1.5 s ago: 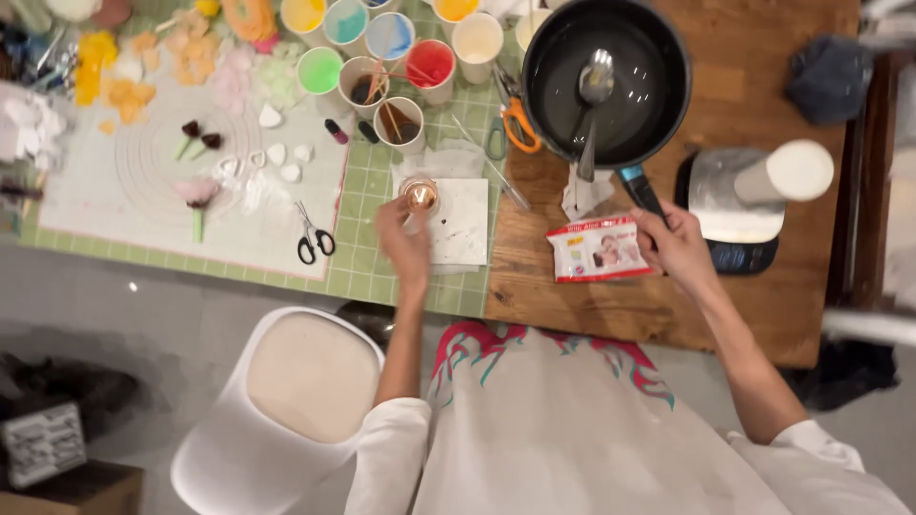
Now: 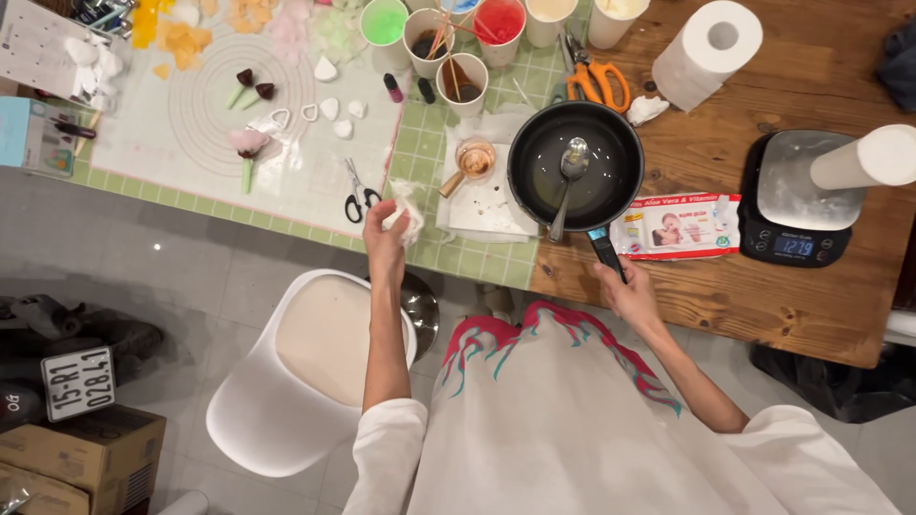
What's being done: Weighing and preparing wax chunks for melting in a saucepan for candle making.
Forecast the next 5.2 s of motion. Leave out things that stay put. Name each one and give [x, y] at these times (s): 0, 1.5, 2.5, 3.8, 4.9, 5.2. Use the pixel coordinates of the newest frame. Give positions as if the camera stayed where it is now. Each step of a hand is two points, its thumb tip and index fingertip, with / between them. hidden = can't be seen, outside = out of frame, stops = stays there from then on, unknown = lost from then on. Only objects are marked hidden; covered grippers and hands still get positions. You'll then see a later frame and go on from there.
black saucepan with blue-trimmed handle: [575, 166] [553, 172] [521, 173] [495, 170] stops
small glass cup with wooden handle: [475, 159] [475, 160] [417, 113] outside [475, 57] [494, 41]
crumpled white wipe: [405, 212] [449, 198] [388, 168] outside [447, 96] [465, 80]
white paper towel sheet: hidden hidden hidden hidden outside [816, 72]
left hand: [406, 213]/[393, 202] [457, 196]/[454, 188] [391, 165]/[390, 149] [498, 2]/outside [441, 114]/[439, 96] [455, 101]/[454, 82]
right hand: [597, 267]/[603, 275] [578, 267]/[581, 276] [548, 268]/[556, 277] [698, 92]/[757, 75] outside [776, 6]/[768, 31]

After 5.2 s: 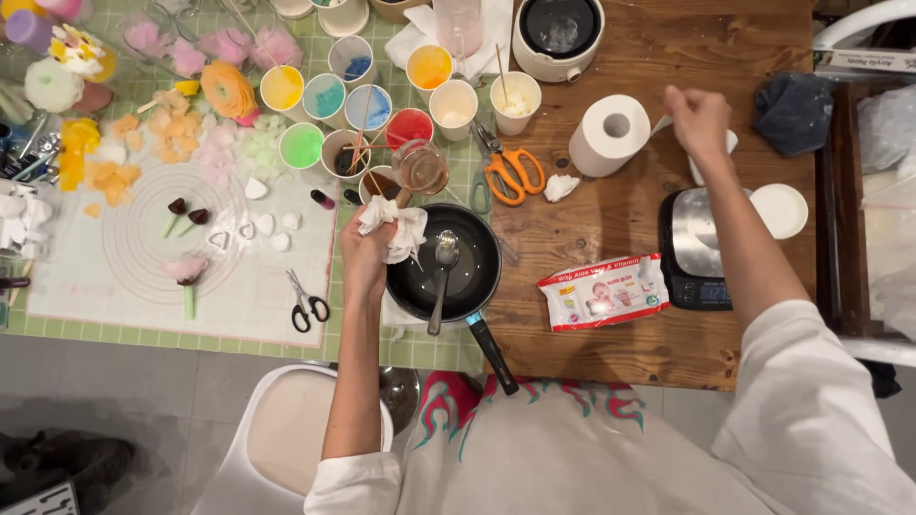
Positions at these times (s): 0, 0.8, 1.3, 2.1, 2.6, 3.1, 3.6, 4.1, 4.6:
small glass cup with wooden handle: [419, 166] [442, 114] [451, 116] [515, 138] [514, 149] [520, 164] [532, 174] [533, 182] [555, 202]
crumpled white wipe: [395, 226] [415, 179] [426, 179] [472, 197] [470, 208] [476, 217] [484, 226] [485, 230] [502, 245]
white paper towel sheet: [714, 154] [706, 146] [706, 146] [751, 167] [659, 189] [649, 190] [622, 211] [637, 265] [660, 293]
left hand: [393, 223]/[389, 206] [415, 173]/[409, 156] [426, 173]/[421, 155] [473, 195]/[470, 174] [471, 204]/[470, 182] [477, 213]/[478, 194] [485, 221]/[487, 201] [485, 225]/[488, 208] [503, 241]/[507, 223]
right hand: [669, 87]/[669, 104] [561, 91]/[565, 93] [559, 92]/[572, 95] [649, 193]/[649, 189] [632, 201]/[633, 198] [610, 205]/[613, 204] [608, 229]/[601, 235] [621, 306]/[631, 249] [656, 294]/[690, 256]

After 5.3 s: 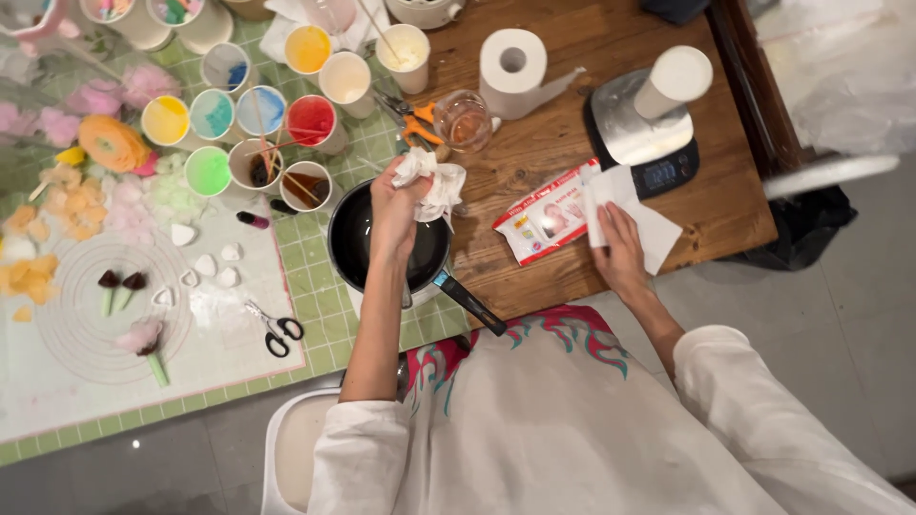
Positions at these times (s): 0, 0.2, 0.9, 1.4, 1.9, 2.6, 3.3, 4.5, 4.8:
metal spoon: [406, 292] [406, 292] [406, 292] [406, 292] [406, 292] [406, 292] [406, 292] [406, 292] [410, 236]
small glass cup with wooden handle: [464, 122] [440, 130] [206, 249] [139, 338] [151, 340] [194, 310] [283, 284] [271, 291] [271, 291]
crumpled white wipe: [431, 183] [415, 192] [221, 314] [155, 401] [169, 400] [202, 368] [293, 325] [386, 267] [337, 264]
white paper towel sheet: [630, 217] [625, 195] [320, 255] [221, 238] [281, 288] [282, 289] stops
left hand: [430, 179]/[428, 161] [414, 186]/[410, 170] [214, 314]/[202, 304] [151, 396]/[138, 388] [162, 394]/[150, 385] [196, 364]/[184, 352] [285, 322]/[277, 314] [394, 268]/[384, 249] [338, 265]/[320, 264]
right hand: [580, 244]/[599, 208] [621, 207]/[618, 206] [325, 247]/[319, 237] [228, 261]/[235, 256] [292, 276]/[293, 271] [301, 306]/[282, 278] [312, 299]/[300, 256] [403, 262]/[394, 236] [406, 247]/[427, 241]

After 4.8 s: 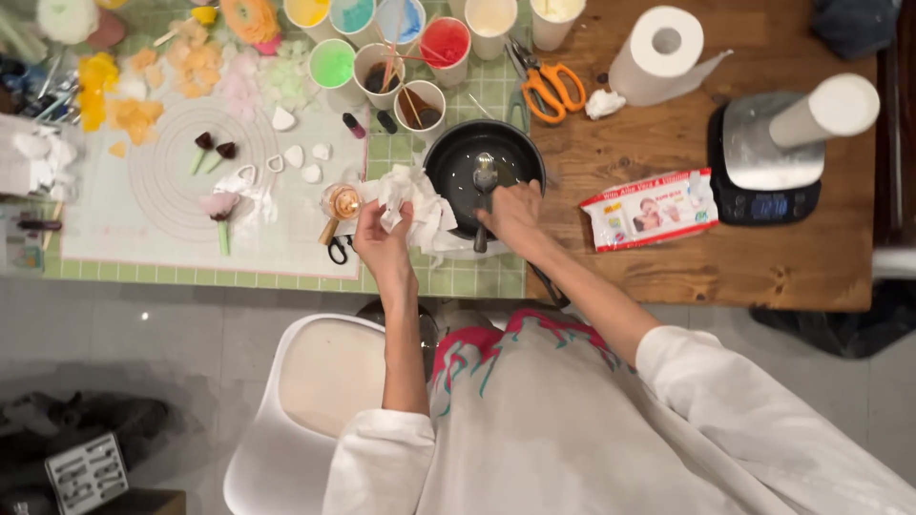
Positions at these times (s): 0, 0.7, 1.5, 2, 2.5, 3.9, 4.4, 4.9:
metal spoon: [484, 200] [504, 190] [506, 225] [521, 207] [523, 216] [498, 175] [487, 193] [512, 196]
crumpled white wipe: [409, 205] [446, 189] [496, 196] [458, 172] [499, 176] [477, 172] [486, 182] [458, 179]
left hand: [410, 205]/[393, 199] [446, 199]/[427, 190] [485, 201]/[479, 205] [445, 178]/[440, 165] [497, 183]/[500, 169] [450, 185]/[461, 169] [468, 186]/[464, 173] [461, 179]/[430, 144]
right hand: [476, 210]/[498, 211] [520, 210]/[519, 223] [509, 246]/[505, 261] [533, 237]/[526, 254] [531, 232]/[530, 246] [512, 214]/[508, 231] [501, 227]/[501, 242] [534, 223]/[539, 229]

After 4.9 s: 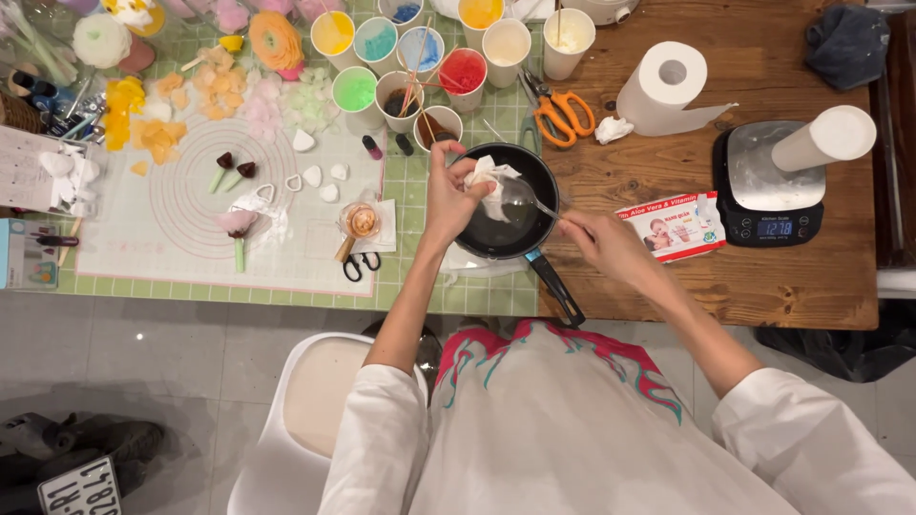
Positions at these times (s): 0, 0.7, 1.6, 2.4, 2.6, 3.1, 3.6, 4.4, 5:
metal spoon: [538, 205] [541, 203] [552, 195] [554, 186] [545, 189] [547, 186] [548, 189] [541, 172] [537, 176]
crumpled white wipe: [490, 185] [507, 183] [537, 190] [517, 150] [537, 157] [514, 172] [528, 161] [513, 196] [525, 170]
left hand: [492, 185]/[464, 151] [503, 186]/[498, 156] [536, 191]/[542, 180] [508, 155]/[516, 134] [535, 190]/[548, 152] [500, 175]/[500, 152] [530, 169]/[530, 145] [507, 189]/[506, 178] [518, 159]/[516, 166]
right hand: [563, 227]/[566, 234] [569, 216]/[560, 206] [572, 204]/[572, 193] [568, 203]/[573, 192] [559, 204]/[564, 193] [561, 203]/[567, 195] [555, 199]/[562, 191] stops

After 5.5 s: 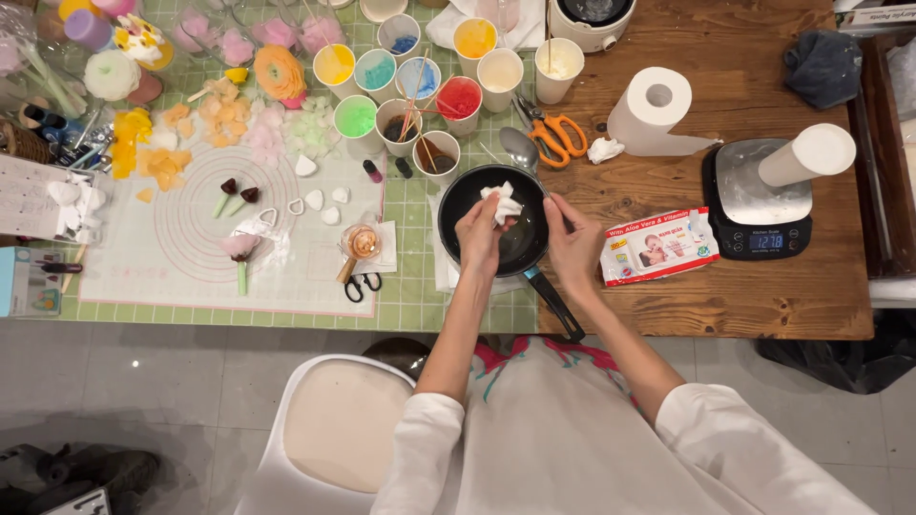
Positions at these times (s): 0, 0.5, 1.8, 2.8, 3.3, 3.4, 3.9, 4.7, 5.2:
metal spoon: [534, 175] [521, 177] [540, 180] [356, 241] [489, 186] [495, 180] [490, 179] [321, 255] [385, 265]
crumpled white wipe: [501, 203] [497, 195] [506, 193] [523, 177] [533, 201] [536, 201] [521, 204] [598, 146] [601, 149]
left hand: [494, 194]/[504, 194] [490, 192]/[496, 191] [494, 203]/[486, 188] [378, 242]/[379, 236] [497, 196]/[508, 197] [505, 188]/[514, 194] [499, 183]/[503, 194] [323, 268]/[320, 266] [380, 276]/[382, 275]
right hand: [547, 202]/[554, 193] [544, 209]/[539, 206] [561, 209]/[529, 215] [524, 190]/[505, 192] [537, 210]/[524, 205] [539, 210]/[528, 205] [525, 214]/[518, 202] [602, 162]/[609, 157] [602, 168]/[613, 156]

